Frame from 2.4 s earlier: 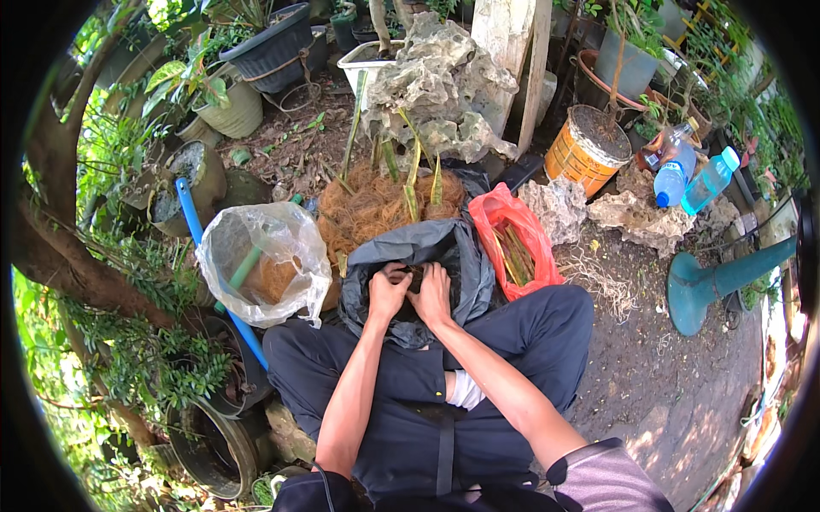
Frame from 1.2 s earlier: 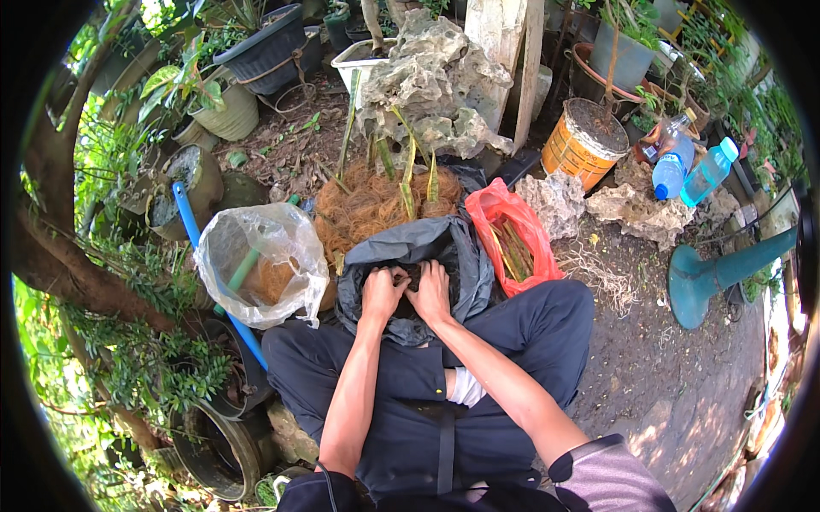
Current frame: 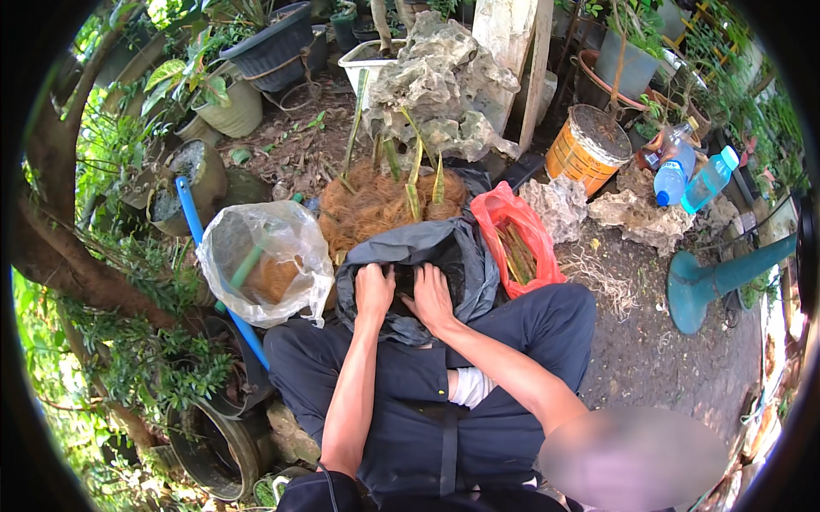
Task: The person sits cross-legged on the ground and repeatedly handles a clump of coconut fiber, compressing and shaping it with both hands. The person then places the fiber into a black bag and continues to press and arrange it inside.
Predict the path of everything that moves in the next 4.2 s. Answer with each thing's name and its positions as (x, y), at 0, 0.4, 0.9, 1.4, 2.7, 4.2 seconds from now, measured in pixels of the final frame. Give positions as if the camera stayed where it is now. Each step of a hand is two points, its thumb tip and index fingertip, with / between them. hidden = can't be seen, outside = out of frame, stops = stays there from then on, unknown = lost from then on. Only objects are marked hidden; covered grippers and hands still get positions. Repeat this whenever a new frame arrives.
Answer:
left hand: (391, 267)/(386, 267) (392, 265)/(388, 259) (388, 266)/(389, 257) (393, 273)/(392, 256) (404, 296)/(385, 281) (396, 273)/(375, 272)
right hand: (406, 298)/(418, 268) (408, 308)/(412, 270) (412, 313)/(404, 275) (411, 311)/(403, 279) (407, 302)/(404, 291) (409, 311)/(400, 285)

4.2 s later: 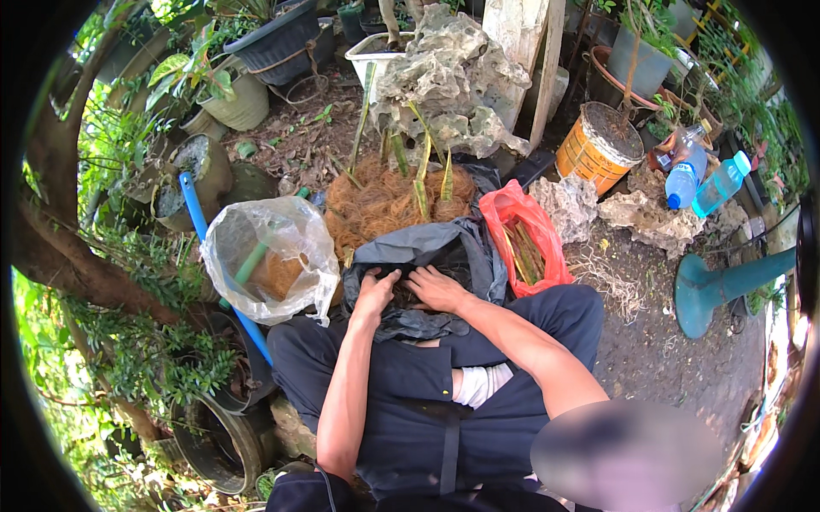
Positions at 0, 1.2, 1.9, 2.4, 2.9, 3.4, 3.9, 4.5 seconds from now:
dark brown clump of soil and fiber: hidden hidden (403, 279) (427, 261) (419, 270) (415, 284) (423, 286) (413, 294)
left hand: (400, 270)/(379, 268) (408, 274)/(405, 253) (396, 267)/(396, 259) (388, 257)/(394, 255) (395, 260)/(429, 263) (397, 257)/(425, 258) (409, 259)/(431, 263) (395, 266)/(409, 259)
right hand: (414, 308)/(405, 281) (413, 297)/(412, 291) (410, 299)/(411, 288) (415, 261)/(416, 258) (414, 271)/(416, 261) (419, 269)/(415, 262) (430, 245)/(427, 246) (404, 294)/(407, 260)

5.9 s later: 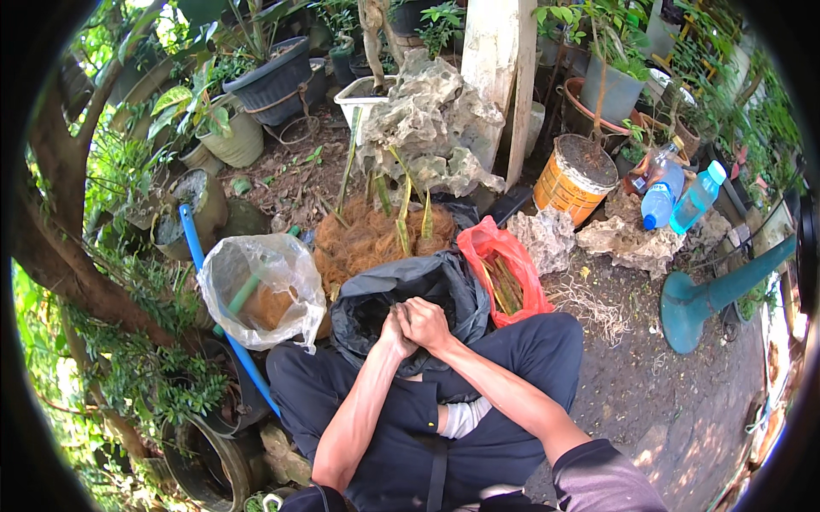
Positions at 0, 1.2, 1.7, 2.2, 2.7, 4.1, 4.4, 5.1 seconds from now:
left hand: (400, 300)/(417, 302) (405, 287)/(423, 303) (414, 296)/(416, 296) (396, 292)/(402, 295) (370, 295)/(403, 300) (386, 293)/(403, 289) (393, 290)/(409, 287) (391, 291)/(403, 293)
right hand: (400, 309)/(405, 309) (423, 290)/(423, 285) (425, 271)/(423, 285) (401, 299)/(406, 292) (386, 317)/(395, 301) (393, 312)/(392, 300) (399, 300)/(400, 286) (397, 303)/(399, 293)

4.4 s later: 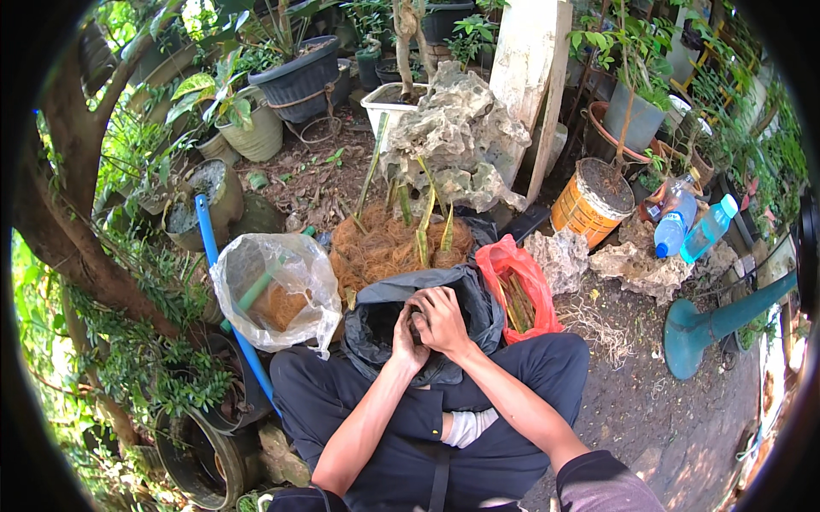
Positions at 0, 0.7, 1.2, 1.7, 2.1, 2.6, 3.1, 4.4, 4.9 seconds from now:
left hand: (405, 303)/(421, 302) (402, 304)/(414, 307) (370, 308)/(416, 304) (375, 305)/(429, 304) (386, 306)/(426, 302) (392, 304)/(409, 303) (408, 304)/(416, 303) (371, 309)/(422, 303) (382, 306)/(425, 309)
right hand: (412, 315)/(413, 301) (410, 318)/(412, 308) (401, 332)/(402, 314) (409, 318)/(415, 316) (410, 303)/(421, 310) (404, 320)/(405, 308) (423, 305)/(423, 303) (403, 325)/(404, 320) (410, 317)/(412, 320)

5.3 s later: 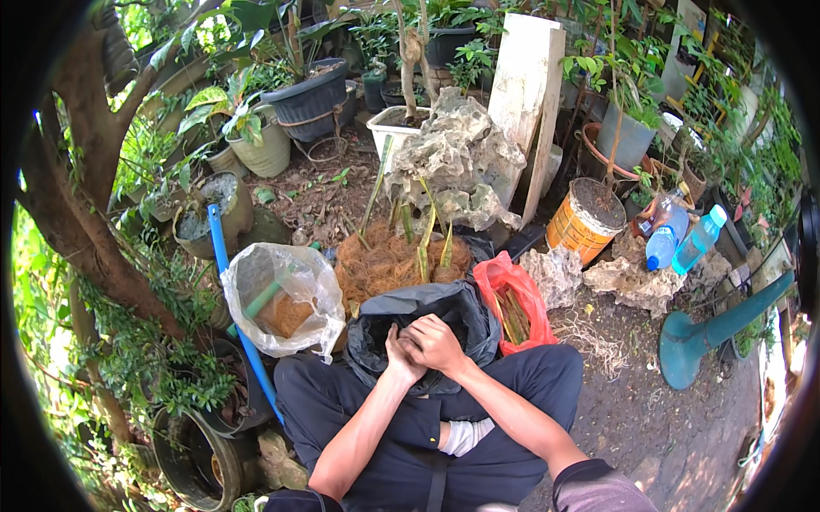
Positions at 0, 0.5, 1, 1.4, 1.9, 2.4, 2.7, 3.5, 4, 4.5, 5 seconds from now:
dark brown clump of soil and fiber: (410, 344) (415, 339) (426, 340) (415, 340) (411, 344) (414, 339) (431, 331) (437, 328) (408, 340) (416, 344) (414, 343)
left hand: (388, 324)/(414, 326) (402, 316)/(418, 315) (419, 327)/(428, 327) (406, 319)/(412, 329) (392, 319)/(418, 321) (376, 314)/(420, 328) (381, 313)/(411, 330) (392, 319)/(416, 330) (399, 319)/(413, 322) (404, 316)/(419, 325) (394, 315)/(405, 334)
right hand: (401, 342)/(406, 337) (412, 330)/(412, 323) (423, 318)/(421, 318) (421, 318)/(422, 317) (403, 342)/(406, 329) (405, 341)/(418, 324) (421, 311)/(420, 316) (433, 300)/(434, 318) (401, 340)/(409, 326) (423, 321)/(426, 319) (416, 332)/(417, 325)

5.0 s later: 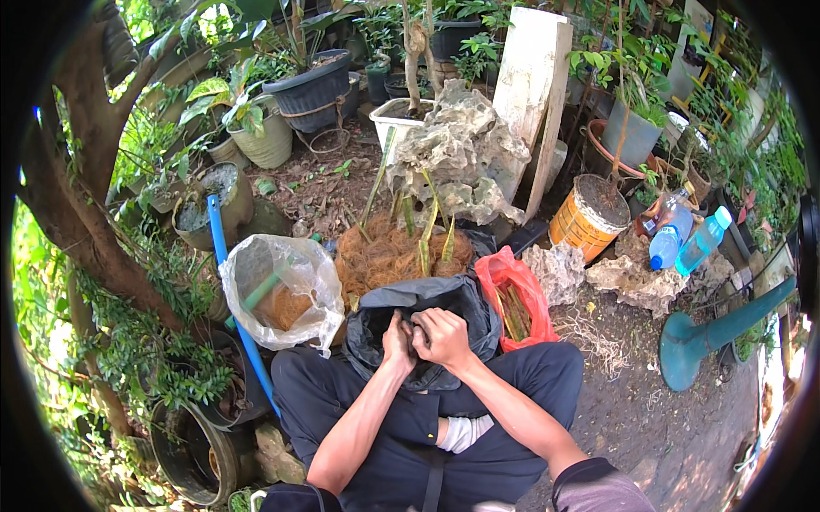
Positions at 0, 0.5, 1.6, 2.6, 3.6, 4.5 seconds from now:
dark brown clump of soil and fiber: (415, 338) (411, 339) (435, 313) (437, 319) (409, 331) (405, 340)
left hand: (395, 308)/(407, 328) (383, 312)/(409, 324) (385, 305)/(419, 330) (373, 306)/(392, 313) (396, 316)/(416, 316) (378, 311)/(416, 317)
right hand: (418, 327)/(419, 320) (413, 331)/(417, 322) (420, 313)/(423, 304) (438, 299)/(423, 304) (399, 331)/(406, 319) (399, 343)/(405, 324)

